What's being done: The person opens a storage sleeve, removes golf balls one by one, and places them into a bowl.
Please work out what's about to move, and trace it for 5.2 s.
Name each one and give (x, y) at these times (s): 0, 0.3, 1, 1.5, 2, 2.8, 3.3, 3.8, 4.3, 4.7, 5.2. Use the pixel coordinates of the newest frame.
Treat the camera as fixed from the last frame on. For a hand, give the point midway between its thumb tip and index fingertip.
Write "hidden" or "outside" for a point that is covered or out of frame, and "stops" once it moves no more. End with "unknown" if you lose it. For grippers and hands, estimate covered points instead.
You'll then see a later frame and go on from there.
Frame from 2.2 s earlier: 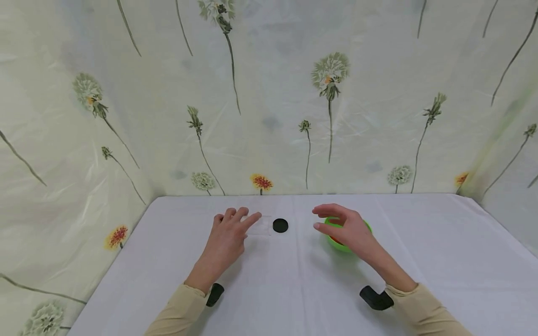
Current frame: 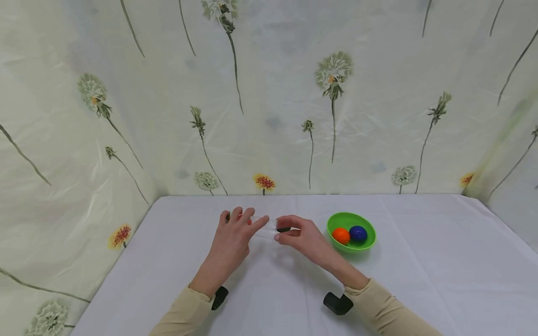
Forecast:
orange golf ball: hidden (263, 229) (280, 229) (290, 226) (305, 219) (335, 207) (343, 207) (348, 213) (346, 218) (345, 221) (342, 225)
right hand: (285, 227) (286, 226) (288, 227) (299, 224) (312, 218) (340, 206) (348, 205) (353, 211) stops

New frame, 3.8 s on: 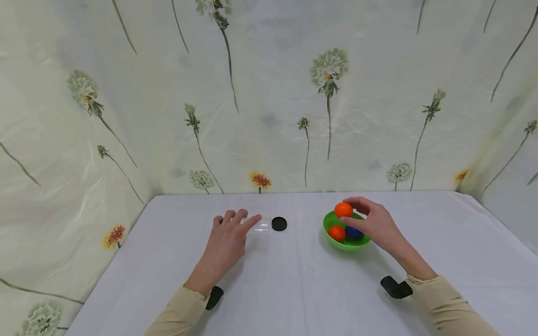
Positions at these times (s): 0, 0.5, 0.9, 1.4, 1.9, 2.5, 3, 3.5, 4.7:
clear plastic storage sleeve: (246, 224) (246, 224) (246, 224) (245, 224) (243, 223) (237, 215) (234, 208) stops
orange golf ball: (344, 211) (342, 216) (340, 219) (338, 223) stops
left hand: (262, 224) (261, 224) (260, 225) (259, 224) (258, 223) (256, 214) (250, 209) (249, 204) (248, 204)
right hand: (349, 209) (349, 214) (348, 215) (347, 212) (342, 208) (331, 210) (326, 212) stops

